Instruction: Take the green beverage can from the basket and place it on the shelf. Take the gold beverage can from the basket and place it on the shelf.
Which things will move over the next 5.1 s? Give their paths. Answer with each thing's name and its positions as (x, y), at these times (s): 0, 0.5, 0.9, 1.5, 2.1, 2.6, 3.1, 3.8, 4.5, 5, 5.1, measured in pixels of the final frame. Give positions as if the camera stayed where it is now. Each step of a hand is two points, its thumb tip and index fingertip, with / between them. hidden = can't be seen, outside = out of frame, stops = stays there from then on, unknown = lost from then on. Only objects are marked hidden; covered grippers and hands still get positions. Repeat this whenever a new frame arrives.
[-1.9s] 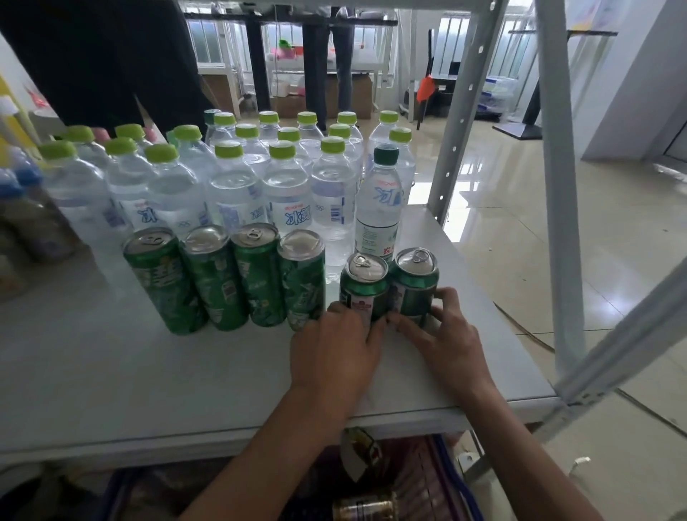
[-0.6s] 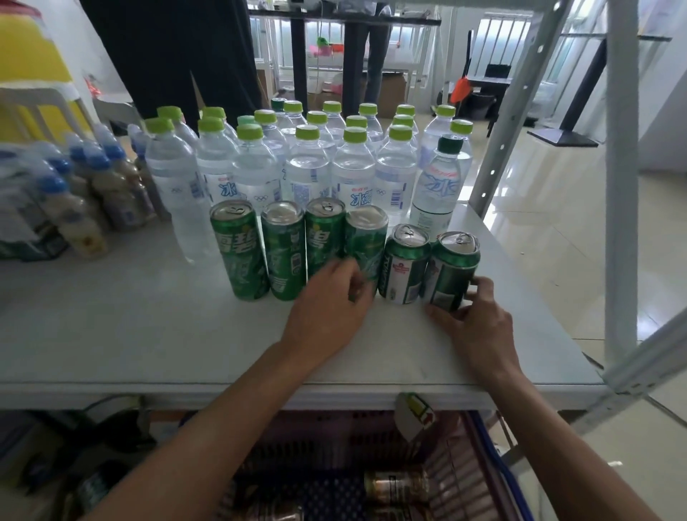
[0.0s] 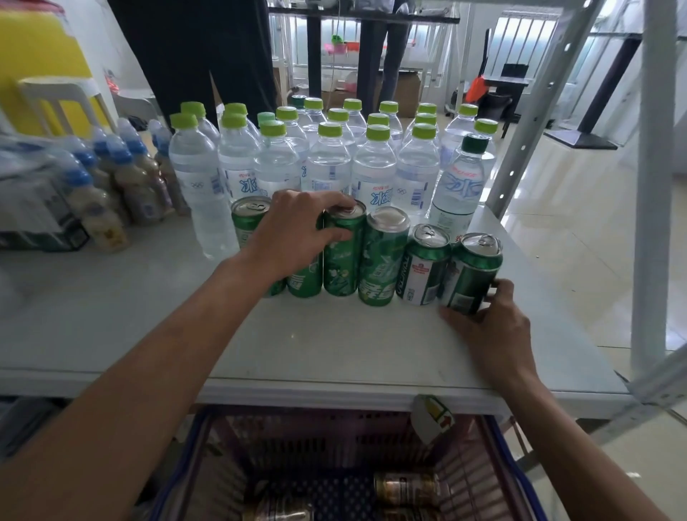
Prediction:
gold beverage can: hidden hidden hidden hidden outside outside outside outside (298, 504) (254, 346) (248, 321)
gold beverage can: (410, 516) (410, 516) (410, 516) (410, 516) (410, 516) (410, 516) (410, 516) (382, 512) (391, 396) (374, 327) (370, 324)
left hand: (349, 236)/(351, 196) (351, 236)/(350, 196) (354, 241)/(351, 195) (356, 248)/(348, 194) (338, 420)/(339, 419) outside outside outside outside/(313, 468) (244, 391)/(249, 320) (244, 361)/(238, 298)
right hand: (444, 308)/(478, 287) (443, 309)/(485, 284) (369, 321)/(364, 298) (370, 320)/(364, 287) (356, 455)/(353, 470) outside outside/(410, 506) outside/(386, 493) (373, 471)/(394, 375) (337, 378)/(380, 316) (329, 369)/(374, 312)

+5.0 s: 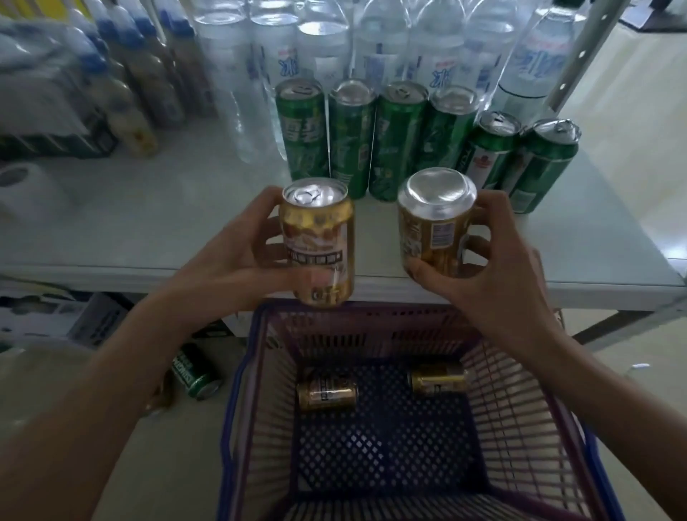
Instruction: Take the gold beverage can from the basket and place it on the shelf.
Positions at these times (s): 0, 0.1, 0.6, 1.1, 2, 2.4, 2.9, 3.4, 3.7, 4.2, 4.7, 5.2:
gold beverage can: (318, 241) (308, 217) (291, 187) (297, 184) (305, 179) (295, 185) stops
gold beverage can: (436, 222) (431, 219) (400, 181) (376, 191) (363, 180) (347, 179) stops
gold beverage can: (327, 393) (327, 393) (327, 393) (327, 393) (327, 393) (327, 393) (327, 393) (327, 393) (340, 393) (339, 393) (361, 375) (408, 326)
gold beverage can: (438, 379) (438, 379) (438, 379) (438, 379) (438, 379) (438, 379) (438, 379) (438, 379) (435, 395) (415, 374) (475, 329) (527, 268)
left hand: (322, 276)/(316, 212) (319, 249)/(302, 190) (312, 215)/(271, 169) (317, 210)/(274, 165) (326, 202)/(300, 175) (344, 235)/(313, 239) (388, 321)/(380, 323) (353, 414)/(349, 393) (335, 411)/(340, 371) (338, 426)/(335, 364) (358, 409)/(363, 327) (410, 377)/(405, 304)
right hand: (410, 265)/(456, 204) (400, 258)/(449, 201) (375, 214)/(413, 142) (350, 213)/(391, 149) (339, 215)/(367, 186) (383, 241)/(391, 235) (410, 334)/(411, 334) (443, 404)/(442, 388) (442, 413)/(435, 372) (409, 407)/(406, 360) (446, 375)/(445, 307) (487, 296)/(500, 232)

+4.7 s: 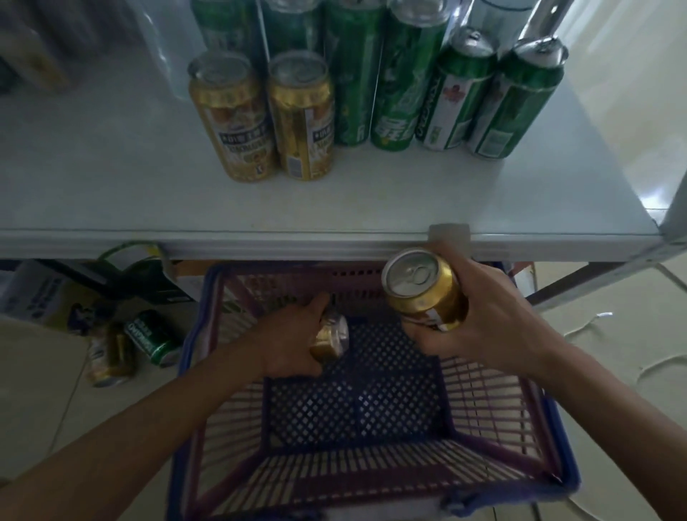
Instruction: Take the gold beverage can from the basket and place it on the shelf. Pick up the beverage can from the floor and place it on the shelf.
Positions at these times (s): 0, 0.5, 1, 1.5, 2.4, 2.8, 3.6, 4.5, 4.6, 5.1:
gold beverage can: (324, 337) (362, 287) (340, 221) (356, 178) (370, 140) (362, 142) (365, 122) stops
gold beverage can: (425, 290) (480, 216) (482, 155) (455, 145) (459, 124) (444, 138) (428, 132) stops
left hand: (322, 371)/(328, 288) (364, 342)/(360, 263) (394, 210)/(322, 145) (391, 192)/(339, 124) (392, 166)/(359, 87) (386, 210)/(362, 210) (370, 215)/(372, 173) (326, 224)/(331, 196) (301, 229)/(303, 197) outside
right hand: (402, 337)/(404, 265) (441, 251)/(460, 173) (441, 168)/(473, 112) (413, 154)/(456, 108) (426, 132)/(462, 92) (405, 190)/(438, 141) (397, 185)/(431, 149) (390, 211)/(465, 167) (368, 210)/(437, 160) outside/(116, 244)

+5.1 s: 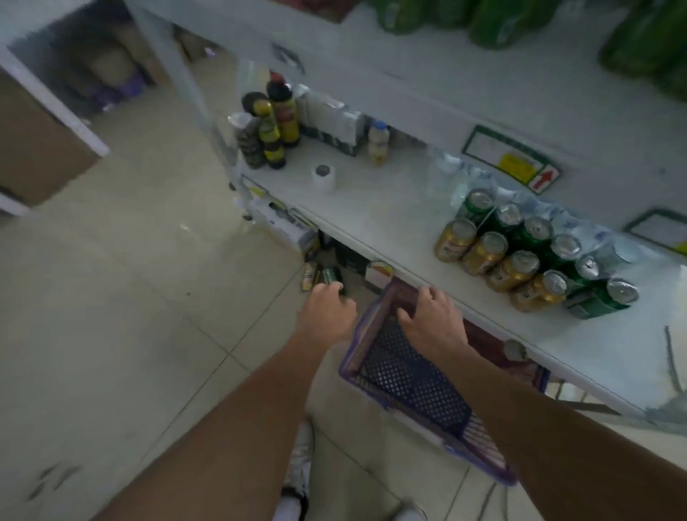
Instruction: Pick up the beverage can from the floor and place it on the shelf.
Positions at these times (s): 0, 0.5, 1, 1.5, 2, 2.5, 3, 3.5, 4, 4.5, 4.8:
gold beverage can: (310, 276) (310, 276) (310, 276) (310, 276) (314, 272) (303, 279) (331, 313) (418, 350) (500, 367) (556, 331) (571, 322)
green Tsingtao can: (332, 277) (332, 277) (332, 277) (332, 277) (338, 274) (333, 278) (402, 312) (538, 372) (612, 411) (607, 372) (604, 355)
left hand: (347, 299)/(339, 286) (266, 292)/(263, 292) (293, 299)/(286, 301) (313, 285)/(299, 283) (316, 282)/(305, 279) (309, 288)/(298, 290) (339, 325)/(328, 320) (421, 372)/(413, 358) (510, 387)/(504, 351) (573, 353)/(574, 312) (581, 344)/(593, 308)
right hand: (400, 307)/(416, 293) (325, 297)/(328, 282) (316, 298)/(328, 286) (321, 293)/(343, 279) (329, 286)/(348, 276) (323, 288)/(345, 279) (389, 319)/(411, 317) (511, 370)/(535, 378) (581, 406)/(609, 419) (586, 371)/(629, 360) (588, 350)/(627, 337)

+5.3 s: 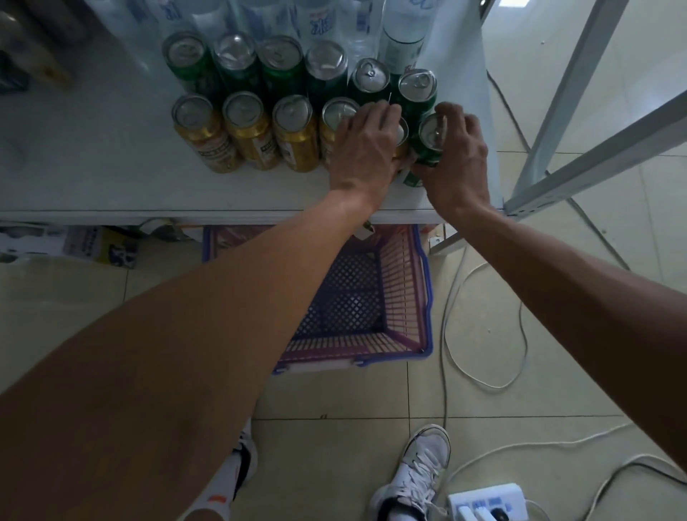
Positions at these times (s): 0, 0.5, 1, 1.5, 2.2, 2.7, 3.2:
left hand: (393, 156)/(391, 101) (385, 155)/(370, 97) (374, 155)/(383, 102) (360, 170)/(383, 109) (361, 177)/(383, 110) (350, 186)/(366, 119) (282, 200)/(296, 137)
right hand: (420, 165)/(438, 111) (398, 176)/(435, 159) (422, 146)/(471, 110) (397, 90)/(422, 59) (416, 154)/(448, 132) (409, 178)/(446, 163) (365, 197)/(383, 165)

